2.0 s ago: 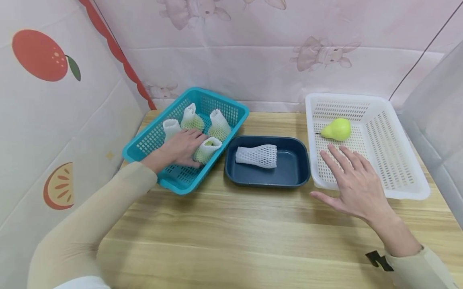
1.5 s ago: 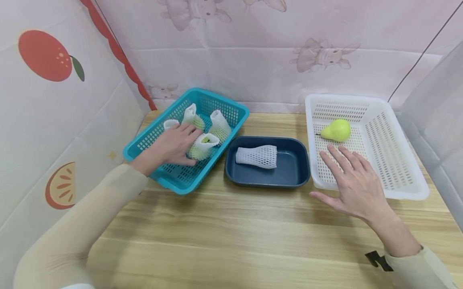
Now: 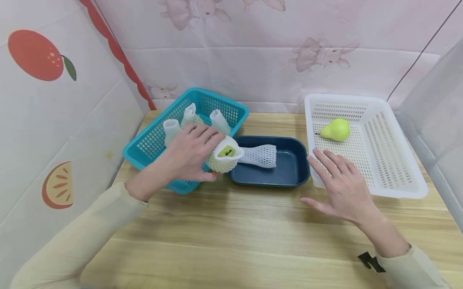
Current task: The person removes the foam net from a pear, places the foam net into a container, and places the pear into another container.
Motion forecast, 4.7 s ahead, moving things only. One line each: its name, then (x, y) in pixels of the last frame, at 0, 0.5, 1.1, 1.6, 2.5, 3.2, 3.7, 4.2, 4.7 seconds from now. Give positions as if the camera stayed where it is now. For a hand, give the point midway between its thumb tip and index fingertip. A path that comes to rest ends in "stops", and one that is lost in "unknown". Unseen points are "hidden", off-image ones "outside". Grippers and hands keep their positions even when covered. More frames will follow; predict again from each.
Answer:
green pear: (224, 156) (235, 166) (247, 179) (254, 188) (263, 195) (267, 193) (276, 186) (274, 185) (272, 188)
white foam net: (225, 155) (235, 166) (247, 180) (253, 189) (260, 195) (262, 193) (268, 188) stops
left hand: (219, 155) (230, 165) (241, 181) (249, 188) (258, 193) (257, 193) (254, 193) (266, 191) (268, 189)
right hand: (302, 178) (291, 183) (279, 187) (269, 192) (261, 192) (266, 193) (273, 190) stops

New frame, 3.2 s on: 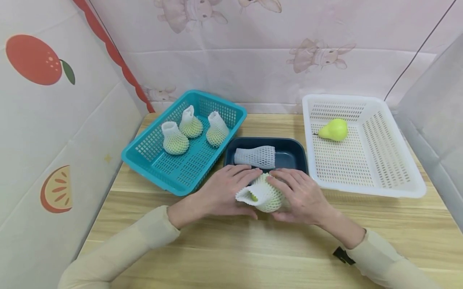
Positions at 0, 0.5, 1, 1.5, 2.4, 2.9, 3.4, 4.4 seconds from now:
green pear: (266, 194) (274, 187) (273, 186) (271, 189) (266, 194) (263, 192) (262, 193) (262, 197)
left hand: (256, 194) (253, 194) (265, 192) (267, 190) (267, 195) (263, 192) (261, 194) (261, 197)
right hand: (264, 194) (272, 191) (271, 191) (269, 193) (263, 200) (271, 193) (275, 191) (271, 197)

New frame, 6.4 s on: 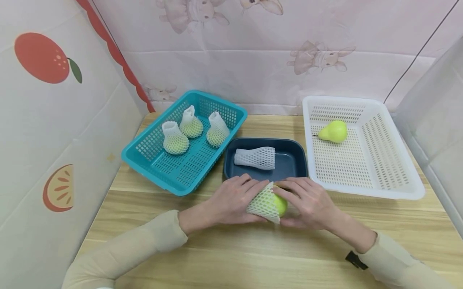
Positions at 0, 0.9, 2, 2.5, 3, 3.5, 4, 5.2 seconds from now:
green pear: (271, 203) (284, 197) (295, 194) (299, 193) (299, 193) (297, 193) (298, 193) (317, 175)
white foam net: (264, 203) (261, 199) (252, 191) (251, 182) (256, 172) (253, 171) (257, 173) (248, 174)
left hand: (264, 202) (259, 198) (248, 192) (247, 181) (252, 173) (249, 172) (252, 173) (243, 176)
right hand: (271, 203) (281, 198) (297, 195) (301, 194) (300, 194) (299, 194) (300, 195) (320, 175)

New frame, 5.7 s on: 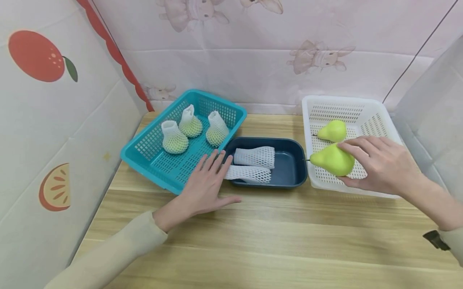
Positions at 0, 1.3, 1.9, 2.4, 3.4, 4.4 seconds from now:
green pear: (334, 160) (339, 145) (339, 148) stops
right hand: (337, 160) (339, 149) (340, 151) (338, 150) (328, 159) (308, 180)

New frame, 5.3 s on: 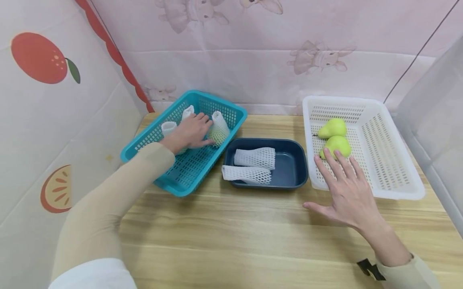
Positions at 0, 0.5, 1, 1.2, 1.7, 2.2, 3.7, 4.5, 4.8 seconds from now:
green pear in white foam net: (219, 129) (224, 126) (228, 125) (228, 125) (230, 125) (227, 127) (221, 127) (233, 150) (241, 164)
left hand: (211, 133) (217, 133) (220, 132) (220, 131) (221, 131) (218, 134) (215, 134) (229, 157) (235, 169)
right hand: (307, 181) (306, 182) (306, 182) (306, 182) (308, 182) (309, 182) (306, 183) (301, 184) (296, 186)

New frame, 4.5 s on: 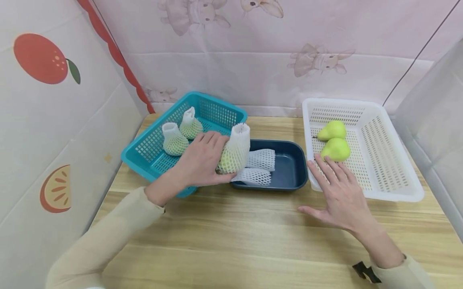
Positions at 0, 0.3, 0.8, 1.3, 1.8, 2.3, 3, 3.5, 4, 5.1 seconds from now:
green pear in white foam net: (234, 151) (241, 165) (252, 191) (259, 212) (258, 221) (257, 222) (258, 218) (260, 211) (263, 208) (265, 208)
left hand: (229, 158) (236, 170) (246, 196) (254, 214) (253, 221) (253, 222) (254, 217) (255, 211) (257, 209) (258, 208)
right hand: (301, 185) (296, 187) (294, 187) (295, 187) (295, 188) (294, 188) (291, 191) (283, 196) (274, 200) (271, 205)

